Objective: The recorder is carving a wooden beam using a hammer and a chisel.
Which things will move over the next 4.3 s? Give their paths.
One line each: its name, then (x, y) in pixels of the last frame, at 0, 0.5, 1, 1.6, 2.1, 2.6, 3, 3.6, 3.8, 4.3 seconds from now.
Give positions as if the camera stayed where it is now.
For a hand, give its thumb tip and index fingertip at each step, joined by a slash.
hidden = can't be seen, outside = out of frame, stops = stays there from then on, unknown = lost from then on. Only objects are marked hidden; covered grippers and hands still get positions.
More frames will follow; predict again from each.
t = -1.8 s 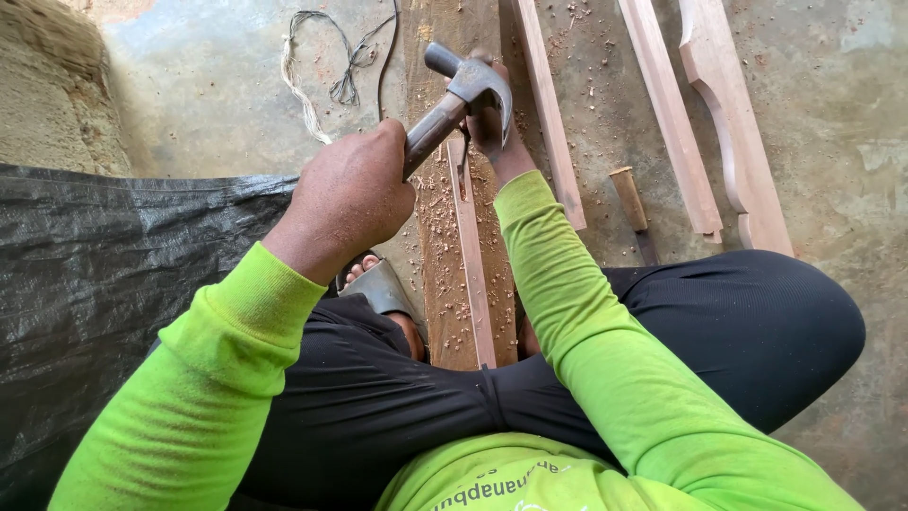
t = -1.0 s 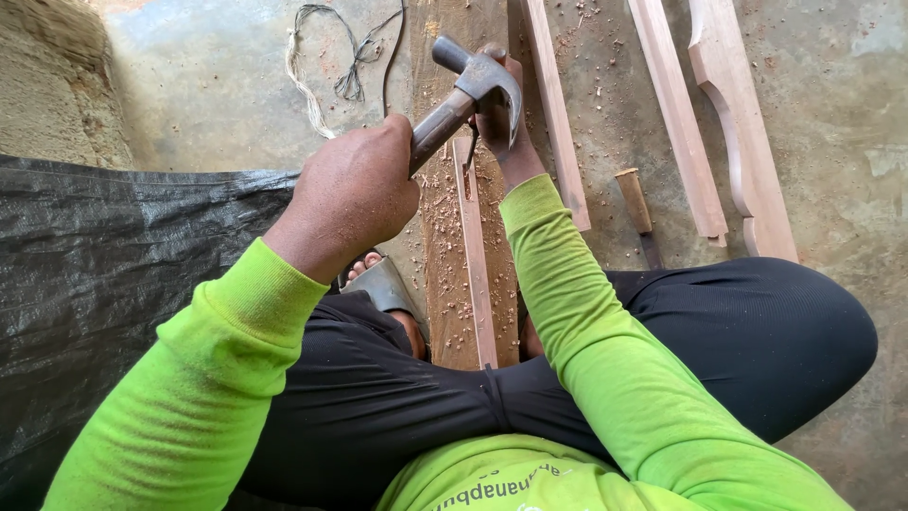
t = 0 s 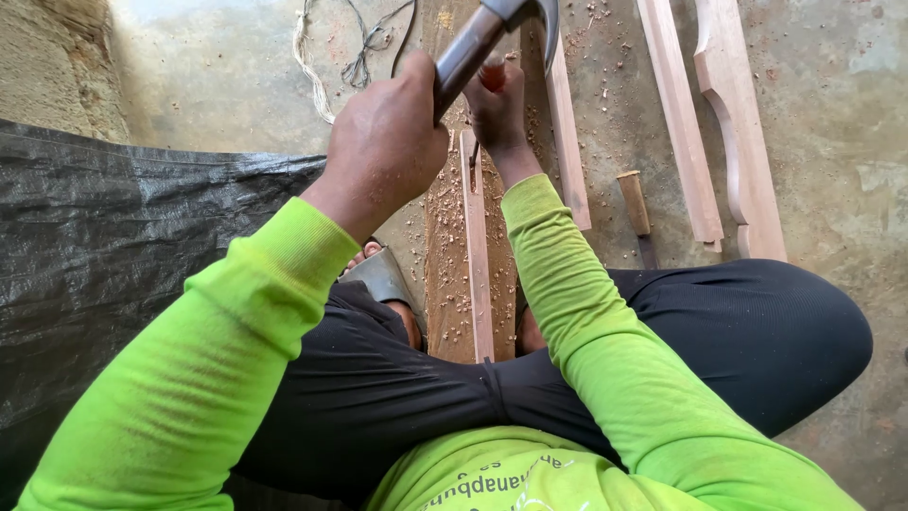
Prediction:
claw hammer: (477, 37) (460, 24) (471, 68) (482, 69) (474, 86) (491, 39) (487, 44) (479, 68) stops
red-handled chisel: (487, 97) (484, 98) (486, 99) (498, 112) (493, 113) (492, 99) (488, 103) (487, 102) (498, 127) (494, 114)
left hand: (425, 124)/(414, 94) (427, 94)/(414, 66) (427, 126)/(429, 104) (420, 140)/(418, 116) (415, 150)/(414, 130) (439, 117)/(428, 89) (432, 109)/(429, 89) (430, 126)/(429, 112) (416, 143)/(415, 122) (419, 147)/(411, 124)
right hand: (462, 70)/(468, 89) (464, 74)/(472, 89) (464, 66)/(469, 86) (486, 78)/(490, 87) (499, 76)/(492, 79) (471, 73)/(476, 90) (467, 80)/(475, 98) (461, 75)/(469, 89) (484, 72)/(497, 93) (489, 65)/(492, 87)

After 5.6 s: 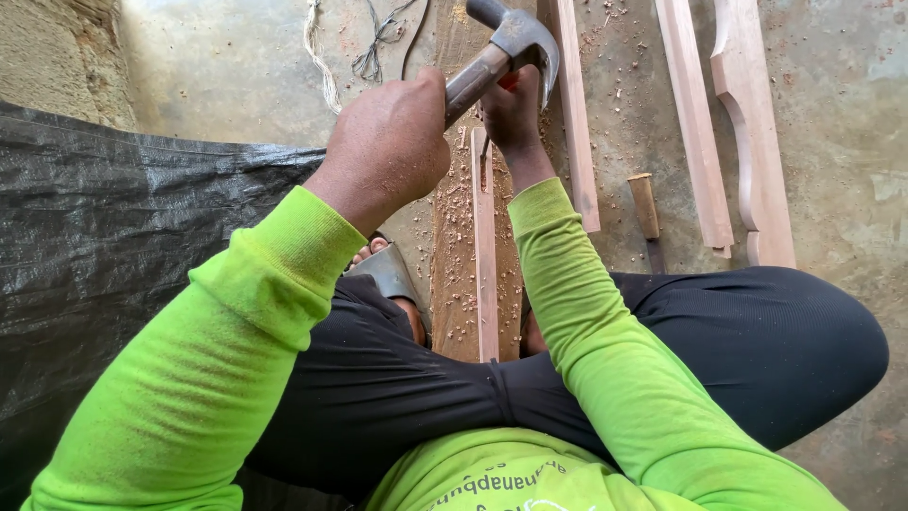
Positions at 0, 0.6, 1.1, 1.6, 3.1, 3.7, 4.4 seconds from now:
claw hammer: (487, 65) (483, 67) (485, 67) (472, 28) (486, 71) (485, 76) (510, 38)
left hand: (421, 134)/(419, 105) (418, 135)/(416, 105) (421, 134)/(419, 105) (430, 104)/(417, 70) (428, 140)/(425, 121) (426, 145)/(420, 122) (451, 114)/(443, 83)
right hand: (475, 71)/(482, 94) (479, 66)/(481, 91) (466, 74)/(467, 99) (478, 59)/(483, 80) (508, 28)/(495, 46) (503, 49)/(487, 61) (476, 59)/(475, 73)

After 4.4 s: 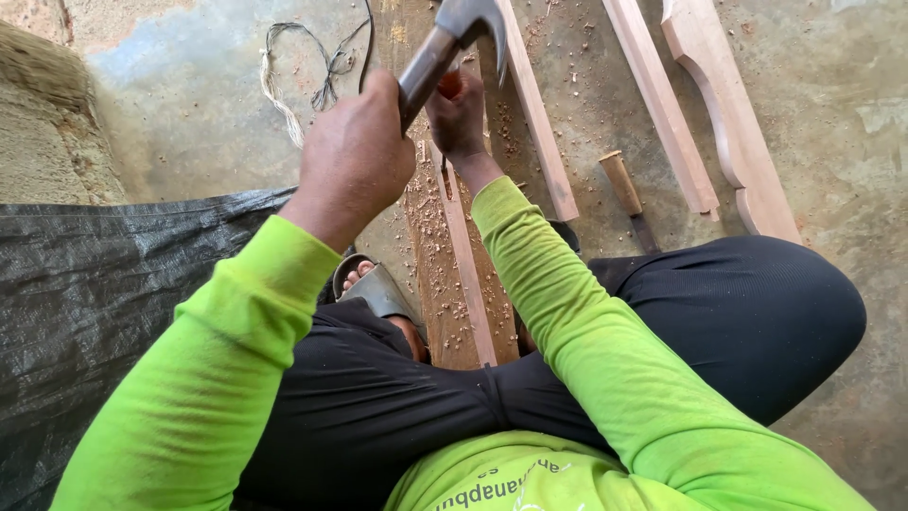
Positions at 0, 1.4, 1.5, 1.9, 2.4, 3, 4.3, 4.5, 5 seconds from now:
claw hammer: (436, 54) (398, 81) (395, 80) (383, 78) (364, 74) (376, 75) (382, 81) stops
red-handled chisel: (448, 102) (431, 104) (429, 103) (421, 102) (416, 100) (441, 92) (446, 93) (446, 94) (465, 89)
left hand: (395, 137)/(381, 109) (352, 165)/(345, 136) (350, 164)/(342, 135) (344, 162)/(337, 135) (340, 151)/(332, 124) (345, 155)/(337, 131) (353, 156)/(340, 128) stops
right hand: (421, 74)/(423, 88) (397, 97)/(399, 110) (395, 98)/(401, 111) (380, 95)/(383, 108) (377, 85)/(381, 92) (408, 66)/(424, 87) (410, 72)/(415, 78) (415, 69)/(421, 79) (457, 32)/(450, 42)

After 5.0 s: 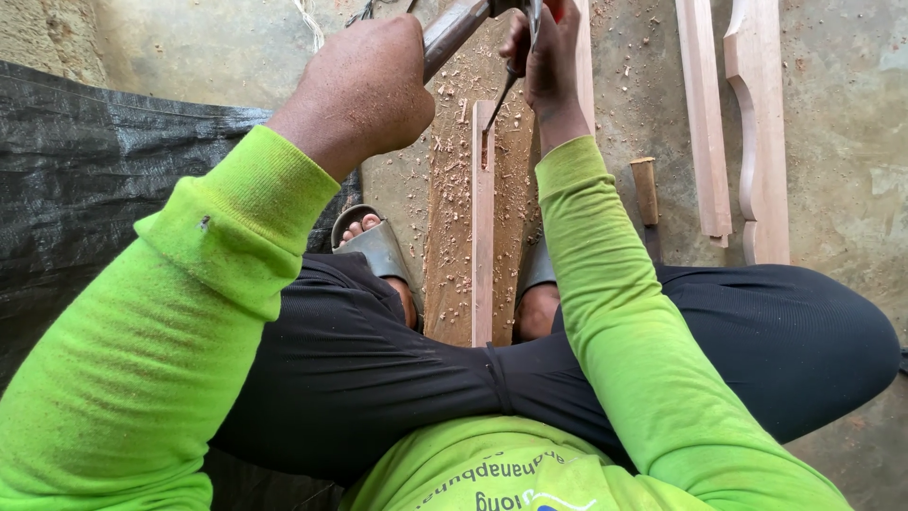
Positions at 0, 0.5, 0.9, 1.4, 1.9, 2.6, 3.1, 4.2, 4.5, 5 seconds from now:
claw hammer: (463, 18) (460, 19) (463, 21) (461, 23) (477, 23) stops
red-handled chisel: (522, 60) (500, 60) stops
left hand: (407, 95)/(401, 62) (401, 94)/(398, 58) (406, 95)/(400, 62) (404, 97)/(399, 65) (425, 89)/(426, 53) (429, 86)/(426, 57) (433, 81)/(427, 43) (425, 93)/(416, 51) (429, 83)/(426, 52) (424, 91)/(419, 63)
right hand: outside/(520, 5) (493, 18)/(497, 9) (488, 29)/(505, 2) (490, 32)/(503, 5) (488, 25)/(482, 14) (489, 24)/(487, 27) (494, 28)/(487, 14) (499, 34)/(495, 24) (484, 50)/(480, 27) (488, 36)/(491, 36)

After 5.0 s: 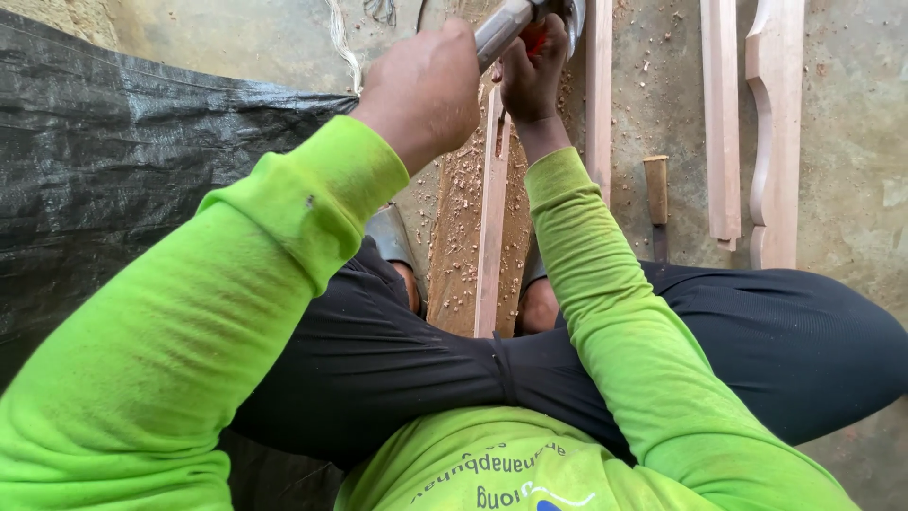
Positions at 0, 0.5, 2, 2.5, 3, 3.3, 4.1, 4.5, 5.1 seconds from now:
claw hammer: (508, 21) (503, 21) (523, 35) (489, 7) (530, 51) (546, 47) (549, 61) (550, 57) (581, 23)
red-handled chisel: (525, 60) (522, 63) (531, 66) (546, 37) (559, 57) (579, 53) (573, 44) (569, 45) (555, 64)
left hand: (449, 85)/(446, 57) (445, 83)/(446, 67) (463, 92)/(462, 63) (433, 112)/(416, 85) (464, 149)/(439, 119) (476, 140)/(454, 111) (480, 153)/(455, 123) (479, 145)/(459, 114) (513, 65)/(513, 42)
right hand: (513, 33)/(516, 33) (525, 20)/(523, 37) (514, 31)/(507, 48) outside (564, 25)/(559, 20) (601, 8)/(578, 22) (566, 25)/(557, 27) (546, 14)/(537, 18) (546, 18)/(532, 38)

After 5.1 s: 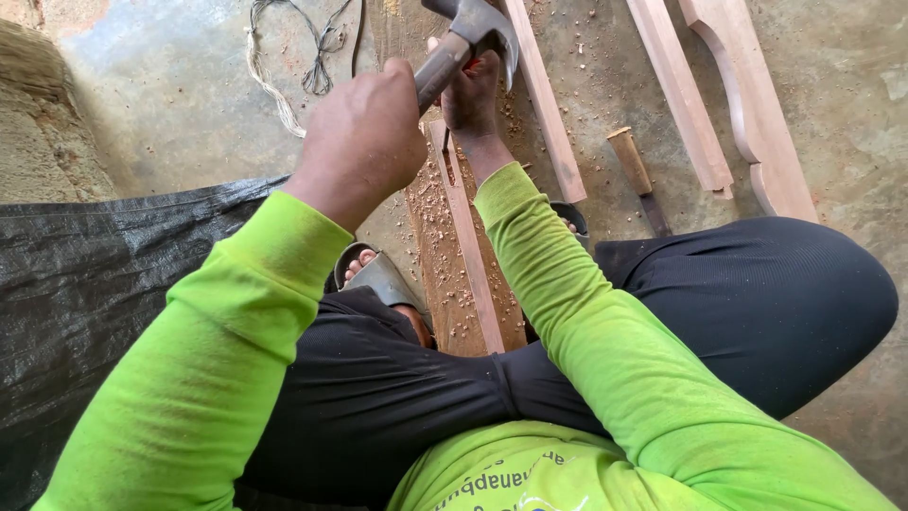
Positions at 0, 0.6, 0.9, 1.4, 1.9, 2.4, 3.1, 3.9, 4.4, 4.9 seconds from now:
claw hammer: (447, 57) (430, 60) (405, 71) (396, 78) (409, 98) (410, 112) (394, 106) (397, 111) (402, 103) (408, 89)
red-handled chisel: (464, 82) (452, 84) (450, 102) (450, 93) (417, 50) (421, 52) (443, 93) (451, 82) (447, 102) (444, 104)
left hand: (399, 118)/(391, 97) (389, 120)/(380, 97) (357, 151)/(352, 127) (352, 168)/(338, 144) (365, 178)/(356, 153) (360, 191)/(352, 168) (346, 190)/(336, 161) (346, 194)/(335, 168) (353, 187)/(341, 159) (356, 174)/(348, 150)
right hand: (436, 46)/(434, 66) (426, 49)/(425, 69) (413, 72)/(424, 79) (430, 49)/(428, 39) (383, 31)/(401, 15) (389, 32)/(405, 43) (418, 81)/(431, 51) (424, 70)/(428, 46) (432, 85)/(437, 46) (411, 97)/(422, 90)

